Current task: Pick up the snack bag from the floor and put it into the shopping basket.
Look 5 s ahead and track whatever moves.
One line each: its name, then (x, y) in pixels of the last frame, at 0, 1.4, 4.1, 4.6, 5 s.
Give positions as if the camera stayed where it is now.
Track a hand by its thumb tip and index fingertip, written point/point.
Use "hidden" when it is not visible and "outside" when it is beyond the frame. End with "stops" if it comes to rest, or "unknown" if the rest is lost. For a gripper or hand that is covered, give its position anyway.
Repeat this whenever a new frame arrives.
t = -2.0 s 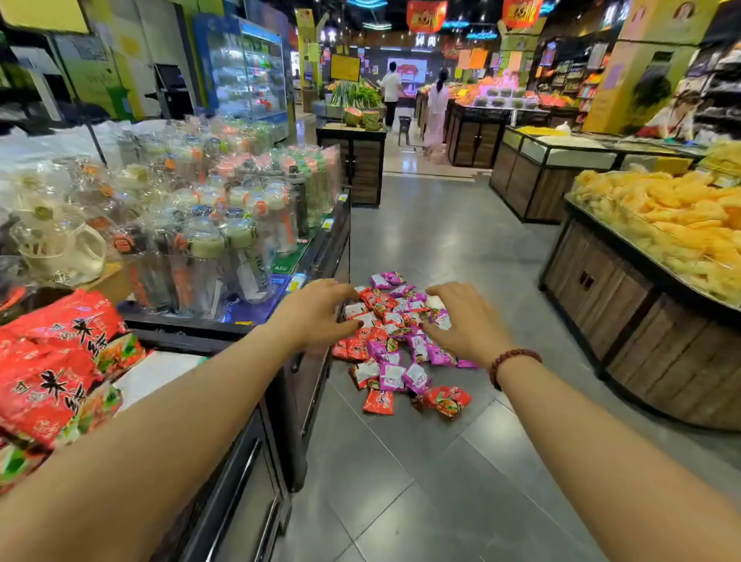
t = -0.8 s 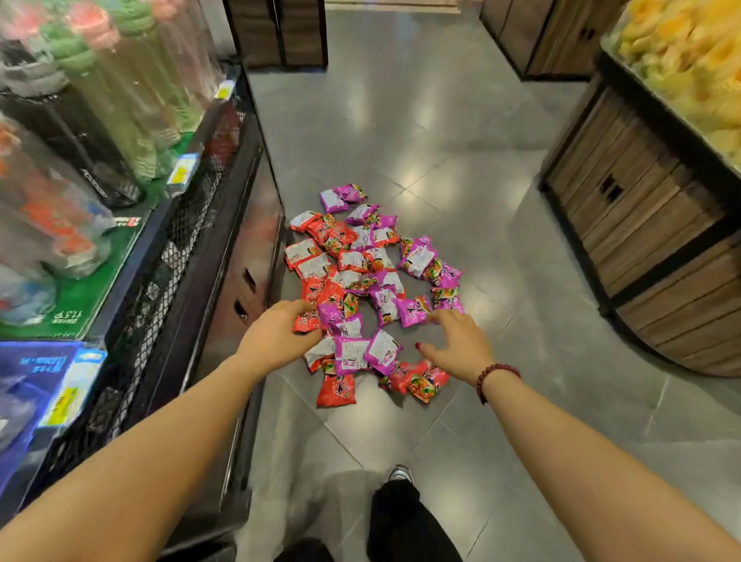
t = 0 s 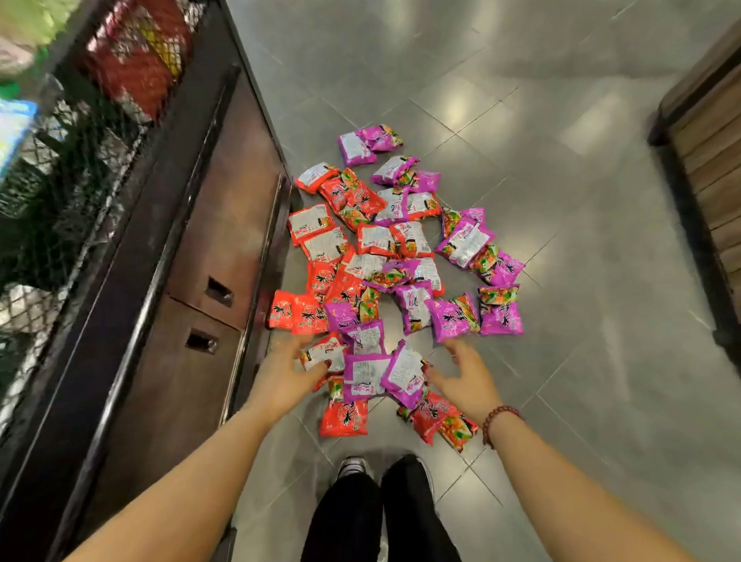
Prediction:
left hand: (324, 367)/(317, 340) (347, 361)/(343, 354) unknown
right hand: (422, 370)/(437, 343) (394, 361)/(410, 350) unknown

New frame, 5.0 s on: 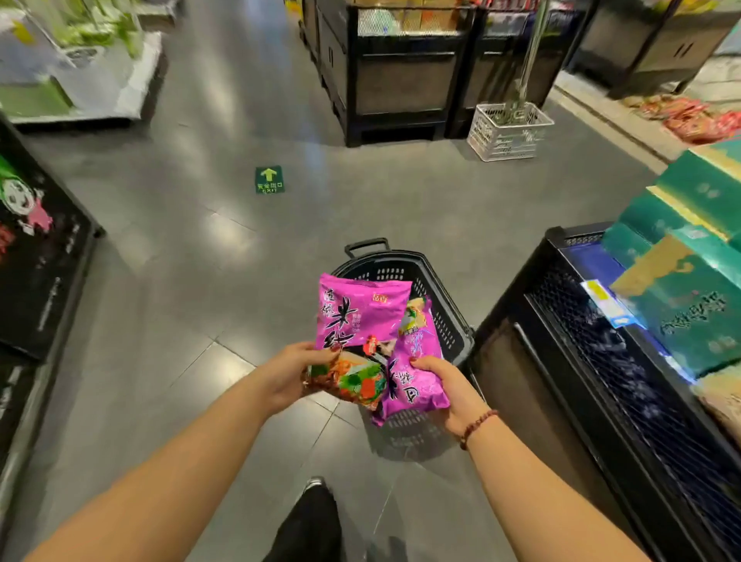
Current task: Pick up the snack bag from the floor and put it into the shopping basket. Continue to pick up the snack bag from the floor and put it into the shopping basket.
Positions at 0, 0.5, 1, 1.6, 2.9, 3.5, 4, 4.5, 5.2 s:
purple noodle snack bag: (358, 337) (351, 258) (367, 254) (372, 299) (391, 266) hidden hidden hidden hidden
purple noodle snack bag: (412, 362) (403, 272) (425, 247) (399, 288) (404, 259) (404, 259) hidden hidden hidden
left hand: (342, 358)/(342, 357) (341, 267)/(341, 272) (367, 260)/(352, 260) (370, 304)/(361, 302) (396, 268)/(396, 258) (434, 248)/(446, 248) (492, 390)/(528, 392) outside unknown
right hand: (406, 370)/(402, 362) (410, 280)/(407, 276) (435, 254)/(433, 252) (408, 294)/(405, 293) (417, 271)/(419, 263) (459, 266)/(484, 259) (507, 449)/(556, 475) outside unknown

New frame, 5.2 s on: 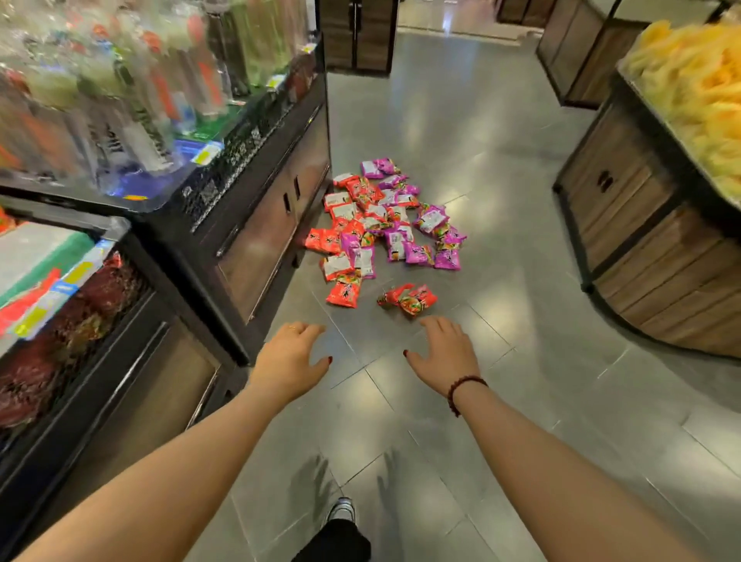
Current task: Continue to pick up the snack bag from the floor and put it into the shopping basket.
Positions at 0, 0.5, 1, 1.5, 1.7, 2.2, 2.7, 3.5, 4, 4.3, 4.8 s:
red noodle snack bag: (396, 297) (396, 297) (396, 297) (396, 297) (396, 297) (397, 296) (395, 284) (370, 182) (338, 169) (311, 215) (278, 415)
red noodle snack bag: (417, 300) (417, 300) (417, 300) (417, 300) (417, 300) (419, 297) (418, 293) (404, 183) (371, 167) (342, 192) (272, 335)
left hand: (330, 353)/(323, 321) (383, 249)/(376, 232) (404, 197)/(400, 188) (396, 220)/(392, 213) (398, 249)/(392, 239) (398, 302)/(395, 284) (398, 282)/(395, 278) (363, 167)/(374, 167) (360, 157)/(335, 162) (335, 202)/(313, 211) (294, 394)/(266, 422)
right hand: (406, 348)/(418, 319) (440, 257)/(449, 244) (447, 208)/(454, 200) (430, 226)/(438, 223) (425, 251)/(434, 249) (415, 295)/(427, 291) (414, 292)/(424, 283) (407, 183)/(406, 162) (381, 164)/(366, 148) (354, 187)/(331, 171) (291, 326)/(255, 318)

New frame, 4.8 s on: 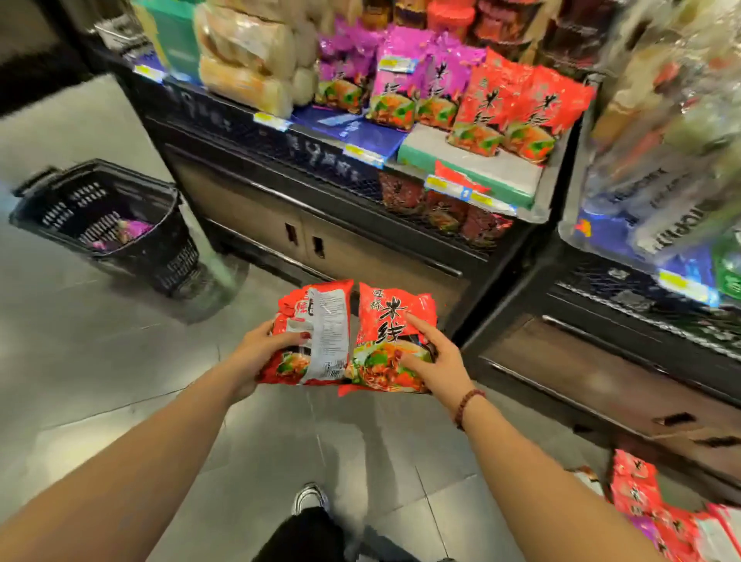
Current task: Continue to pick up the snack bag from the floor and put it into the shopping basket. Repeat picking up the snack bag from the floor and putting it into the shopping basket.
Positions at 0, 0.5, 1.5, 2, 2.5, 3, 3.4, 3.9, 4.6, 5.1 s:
red noodle snack bag: (310, 334) (154, 311) (16, 229) outside (47, 204) (123, 250) (132, 266) (148, 264) (148, 264) hidden
red noodle snack bag: (393, 338) (251, 293) (115, 219) (101, 203) (128, 208) (182, 249) (186, 267) (190, 269) (190, 269) hidden
left hand: (311, 341)/(309, 325) (124, 308)/(124, 302) outside outside (8, 170)/outside (89, 222)/(85, 228) (107, 243)/(101, 246) (66, 203)/(62, 200) (37, 123)/(51, 120) (159, 136)/(180, 125)
right hand: (399, 357)/(403, 317) (223, 286)/(212, 252) (56, 173)/(39, 149) (32, 148)/(13, 126) (63, 151)/(44, 136) (126, 206)/(114, 197) (136, 225)/(126, 221) (98, 196)/(98, 191) (78, 122)/(95, 107) (186, 158)/(213, 148)

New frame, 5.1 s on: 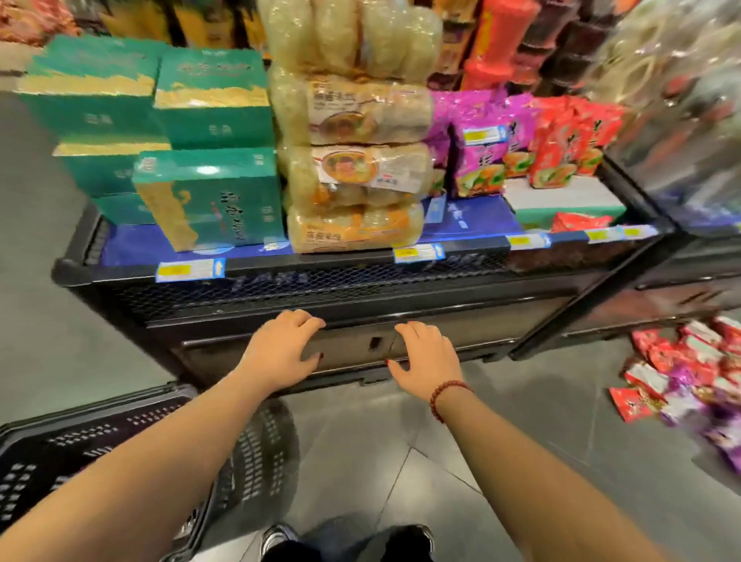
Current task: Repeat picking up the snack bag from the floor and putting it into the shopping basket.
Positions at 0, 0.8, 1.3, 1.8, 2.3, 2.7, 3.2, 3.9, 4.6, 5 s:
red noodle snack bag: (647, 378) (647, 378) (647, 378) (647, 378) (647, 378) (647, 378) (647, 378) (652, 384) (679, 366) outside
purple noodle snack bag: (681, 406) (681, 406) (681, 406) (681, 406) (681, 406) (681, 406) (681, 406) (682, 404) (718, 393) outside
left hand: (324, 352)/(326, 318) (696, 388)/(703, 364) outside outside outside outside outside/(732, 336) (650, 383)/(657, 371) (683, 366)/(677, 352) outside/(736, 322)
right hand: (387, 357)/(396, 323) outside outside outside outside outside outside (675, 405)/(690, 401) (715, 392)/(727, 390) outside

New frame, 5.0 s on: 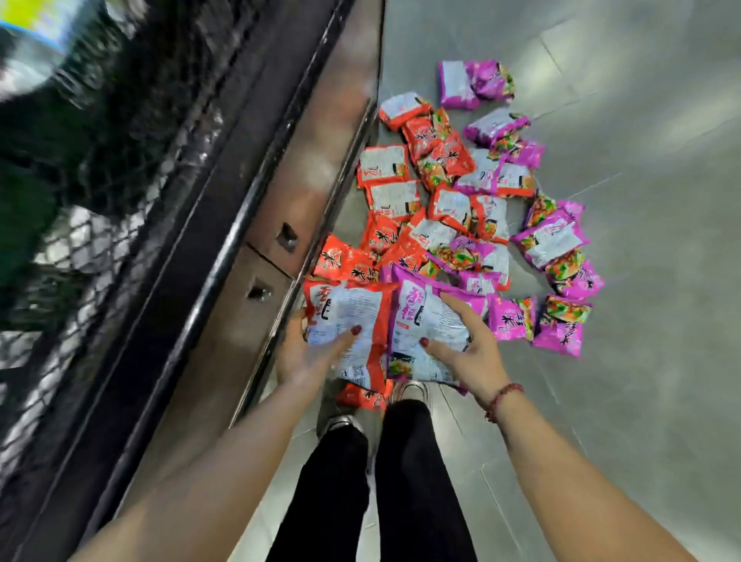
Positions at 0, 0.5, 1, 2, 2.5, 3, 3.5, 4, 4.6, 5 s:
red noodle snack bag: (347, 331) (239, 439) outside hidden hidden hidden hidden hidden hidden outside
purple noodle snack bag: (431, 330) (388, 411) (320, 516) hidden hidden hidden hidden hidden hidden outside
left hand: (363, 327)/(319, 306) (230, 458)/(202, 415) outside unknown
right hand: (424, 343)/(437, 301) (380, 442)/(394, 342) outside/(248, 426) unknown

